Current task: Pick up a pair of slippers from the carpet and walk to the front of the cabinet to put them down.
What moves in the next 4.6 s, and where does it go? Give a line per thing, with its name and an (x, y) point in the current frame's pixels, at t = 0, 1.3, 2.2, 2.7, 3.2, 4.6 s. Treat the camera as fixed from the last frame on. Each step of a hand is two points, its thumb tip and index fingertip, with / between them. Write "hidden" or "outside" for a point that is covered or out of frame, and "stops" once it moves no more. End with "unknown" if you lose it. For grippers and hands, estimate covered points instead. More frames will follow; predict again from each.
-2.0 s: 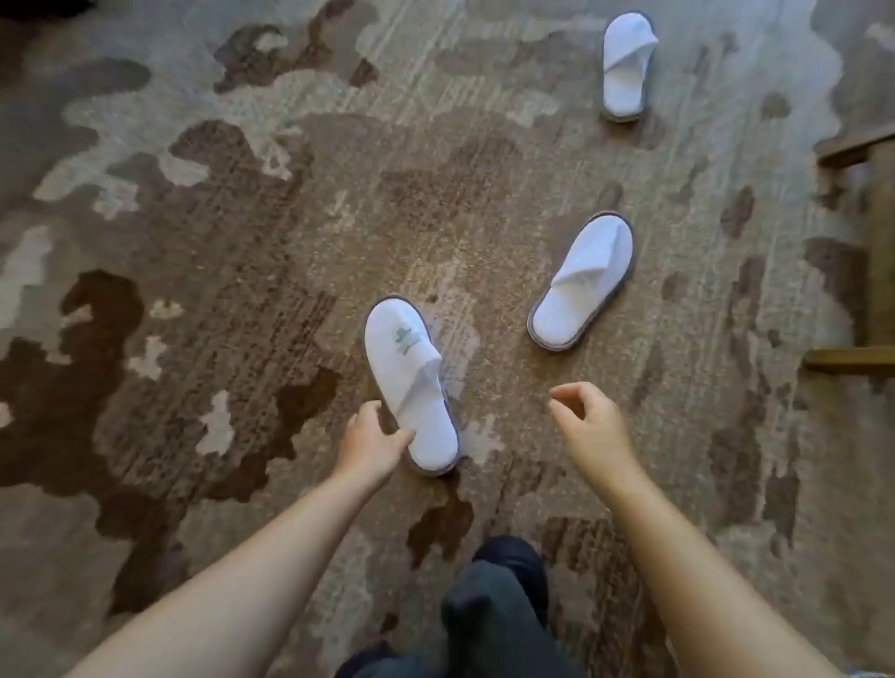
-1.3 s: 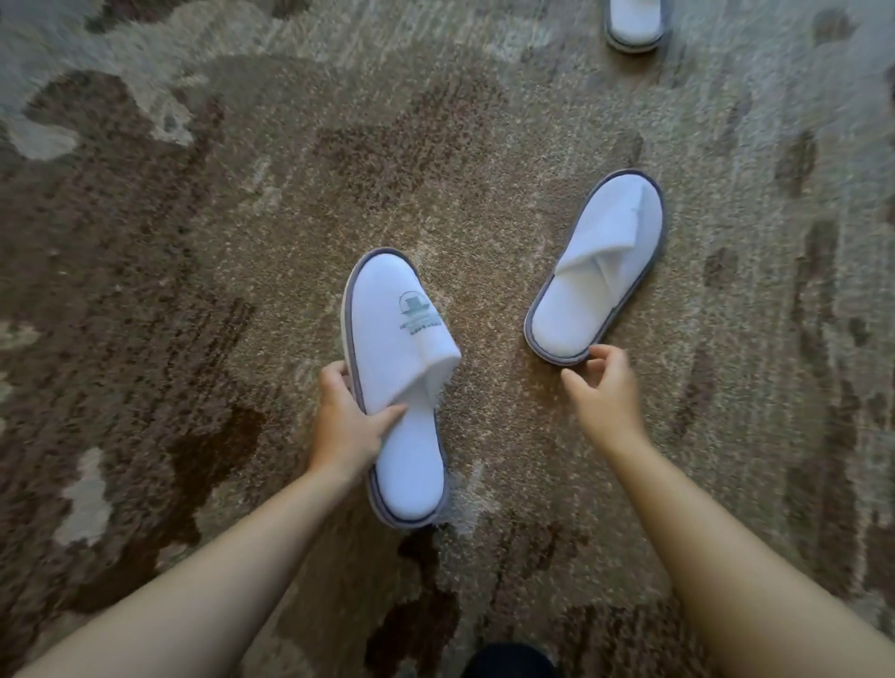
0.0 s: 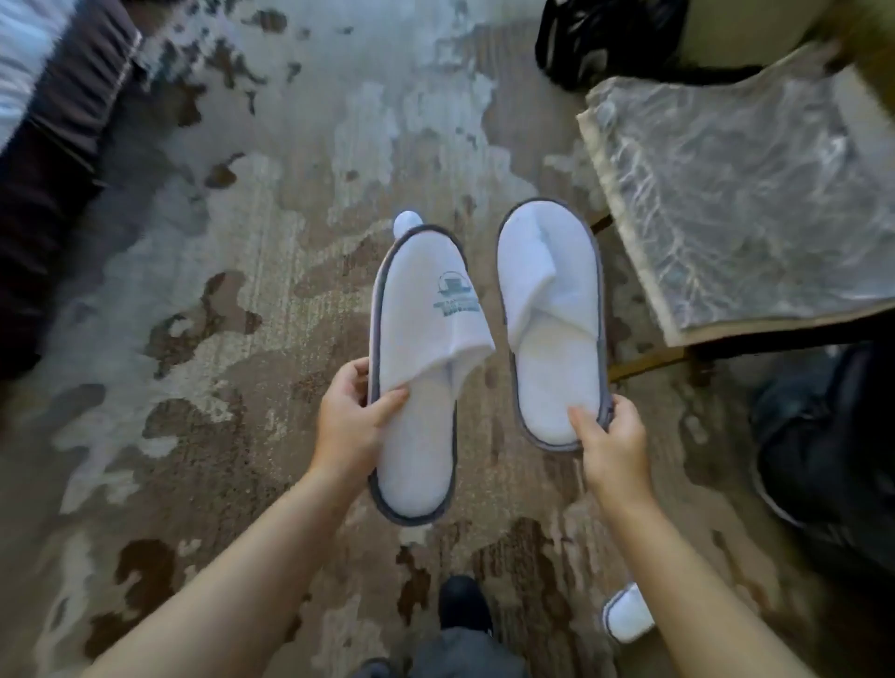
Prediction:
white slipper with green logo: (422, 373) hidden hidden hidden hidden outside
white slipper with creased top: (554, 324) hidden hidden hidden hidden outside

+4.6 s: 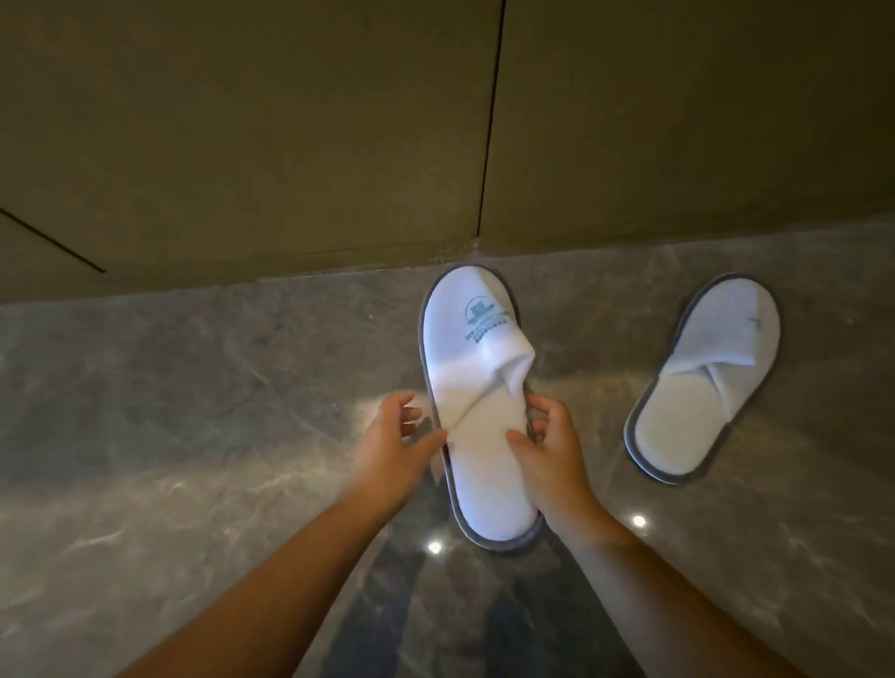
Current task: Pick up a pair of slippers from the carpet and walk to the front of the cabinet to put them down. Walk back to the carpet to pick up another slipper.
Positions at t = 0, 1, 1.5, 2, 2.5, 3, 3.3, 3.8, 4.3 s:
white slipper with green logo: (480, 404) (442, 375) stops
white slipper with creased top: (706, 377) (706, 377) (706, 377) (703, 370) (560, 372) (563, 365) (559, 338) stops
left hand: (444, 423)/(417, 385) (390, 486)/(360, 413) (479, 471)/(461, 400) (477, 473)/(459, 399) (476, 473)/(460, 400) (475, 472)/(460, 398) (476, 473)/(460, 399) (381, 454)/(389, 411) unknown
right hand: (502, 423)/(519, 397) (408, 471)/(450, 398) (597, 446)/(676, 407) (617, 436)/(705, 408) (531, 469)/(586, 404) (535, 460)/(588, 401) (530, 457)/(588, 399) (516, 422)/(518, 377) unknown

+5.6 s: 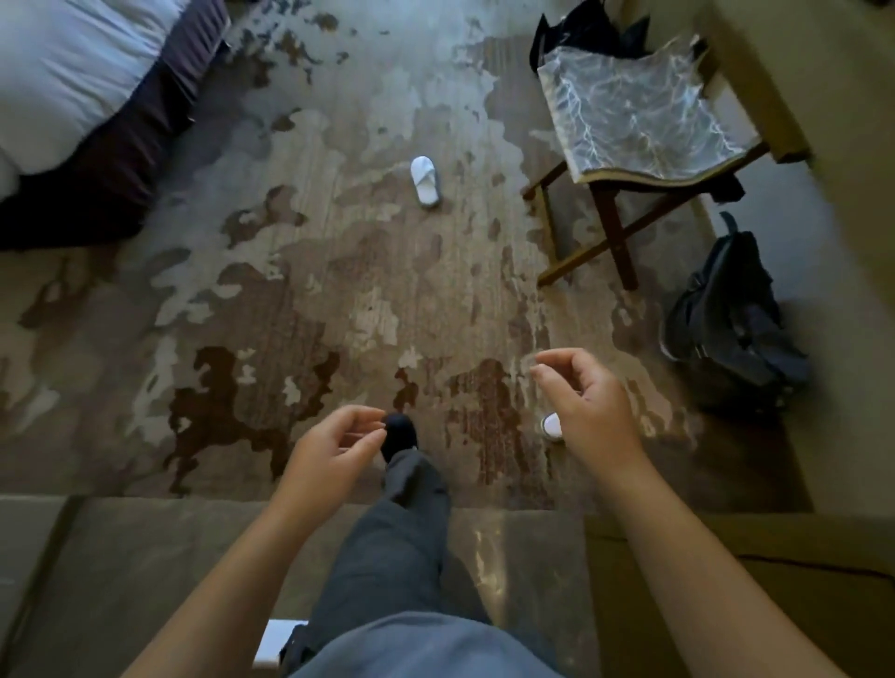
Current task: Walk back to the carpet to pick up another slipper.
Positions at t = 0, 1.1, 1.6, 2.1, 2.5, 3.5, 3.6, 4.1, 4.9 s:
white slipper with green logo: (425, 182) (425, 182) (425, 182) (426, 180) (426, 180) outside outside outside (654, 171)
left hand: (382, 427)/(391, 410) (367, 26)/(370, 25) (417, 129)/(415, 128) (431, 201)/(415, 193) (433, 202)/(414, 195) (428, 6)/outside outside outside (621, 162)/(626, 154)
right hand: (534, 364)/(527, 359) (445, 14)/(444, 15) (453, 140)/(456, 141) (447, 223)/(459, 218) (446, 226)/(458, 218) (468, 20)/(466, 9) outside (489, 30)/(490, 15) (677, 230)/(683, 228)

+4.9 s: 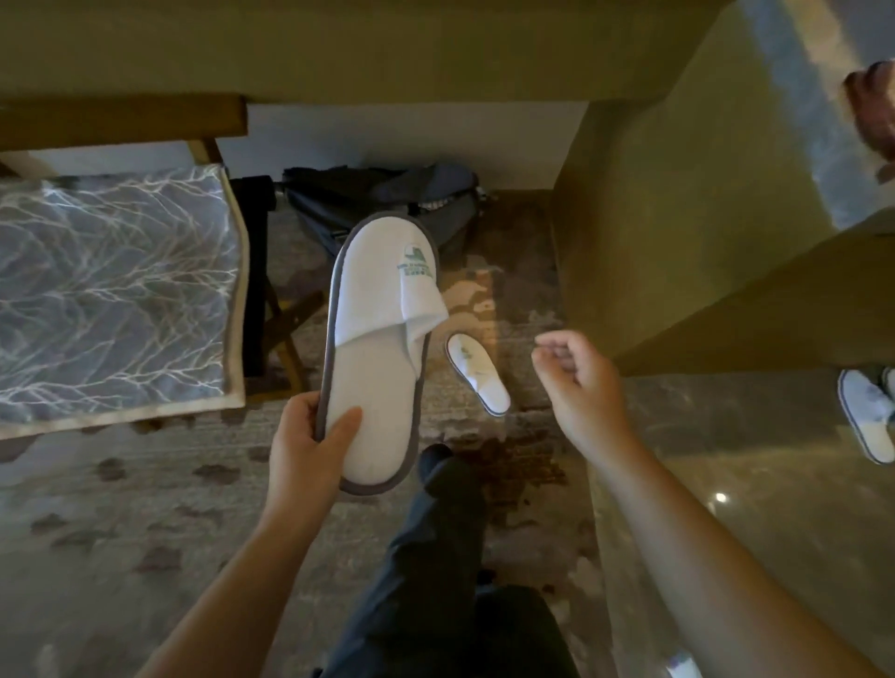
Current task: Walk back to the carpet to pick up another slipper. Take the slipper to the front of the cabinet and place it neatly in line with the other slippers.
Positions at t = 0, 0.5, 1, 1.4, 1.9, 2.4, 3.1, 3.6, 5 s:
white slipper with green logo: (380, 352) (429, 317) (436, 355) (434, 329) (440, 296) (590, 183) outside outside outside
white slipper with green logo: (478, 373) (478, 373) (477, 371) (476, 355) (508, 324) (818, 191) hidden hidden outside
left hand: (352, 402)/(332, 392) (422, 339)/(414, 340) (431, 372)/(425, 370) (429, 352)/(426, 351) (433, 334)/(432, 330) (549, 258)/(537, 249) outside outside outside
right hand: (530, 350)/(528, 341) (497, 361)/(512, 338) (477, 400)/(495, 369) (486, 361)/(493, 357) (518, 339)/(523, 330) (778, 246)/(830, 262) unknown

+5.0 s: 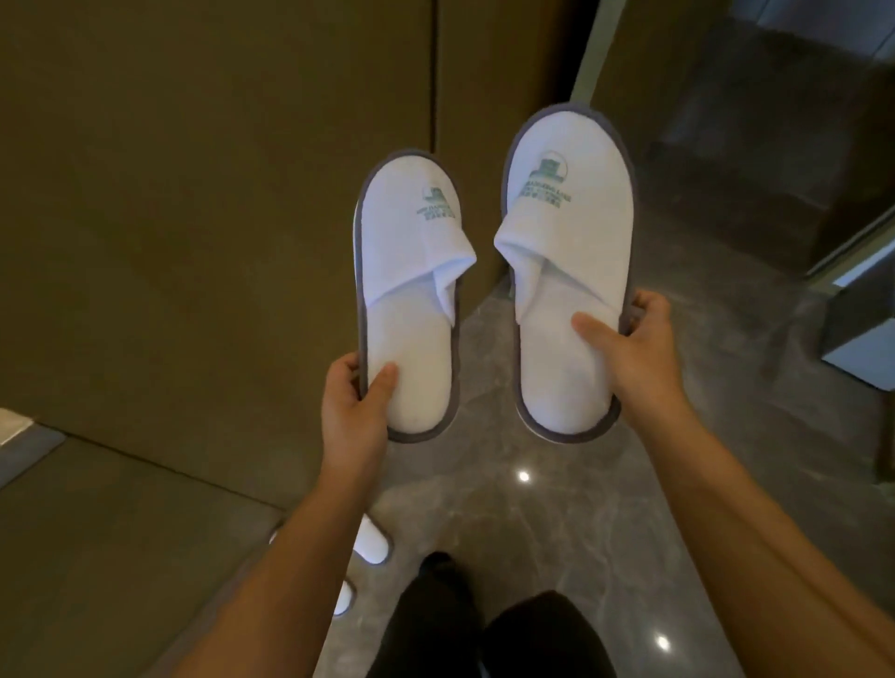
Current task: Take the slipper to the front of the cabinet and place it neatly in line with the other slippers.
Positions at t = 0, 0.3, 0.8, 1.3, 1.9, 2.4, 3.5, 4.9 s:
white slipper with green logo: (410, 296) (359, 345) (381, 432) (386, 459) (385, 482) stops
white slipper with green logo: (566, 273) (458, 299) (424, 398) (421, 425) (416, 452) (417, 453) (427, 429) (427, 429)
left hand: (387, 360)/(375, 353) (358, 399)/(345, 394) (387, 463)/(383, 464) (395, 487)/(389, 487) (398, 503)/(389, 501) (414, 506)/(388, 494) (390, 525)/(370, 513) (391, 528)/(369, 516)
right hand: (572, 311)/(612, 291) (471, 322)/(494, 299) (437, 406)/(444, 389) (430, 432)/(434, 418) (422, 454)/(427, 442) (419, 480)/(419, 445) (394, 515)/(390, 478) (394, 508)/(392, 475)

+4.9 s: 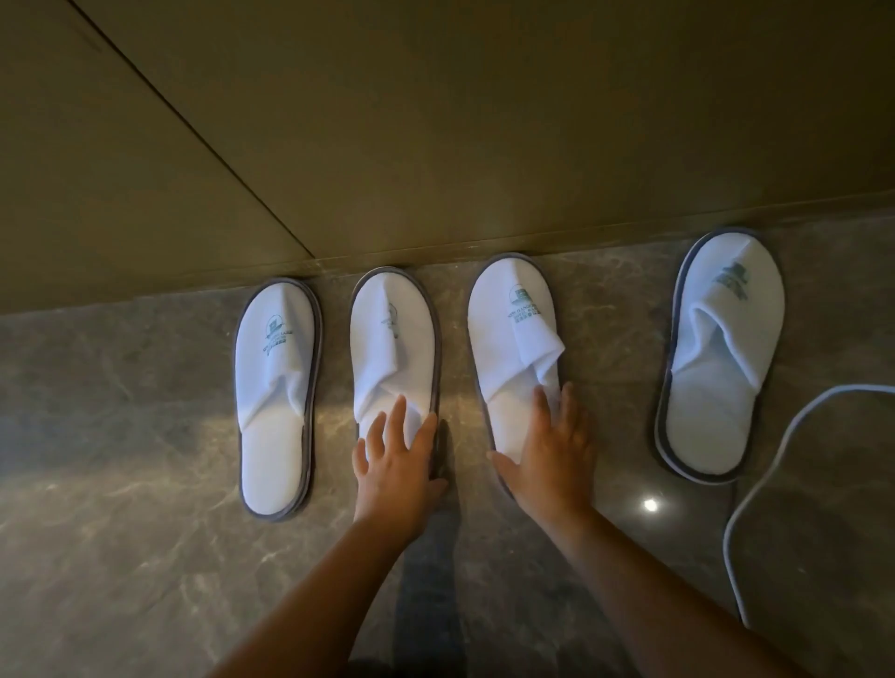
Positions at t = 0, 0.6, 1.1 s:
white slipper with green logo: (719, 355) (731, 355) (669, 371)
left hand: (448, 471)/(430, 406) (552, 474)/(541, 395) (554, 472)/(541, 394)
right hand: (484, 442)/(537, 377) (639, 434)/(726, 390) (635, 471)/(676, 394)

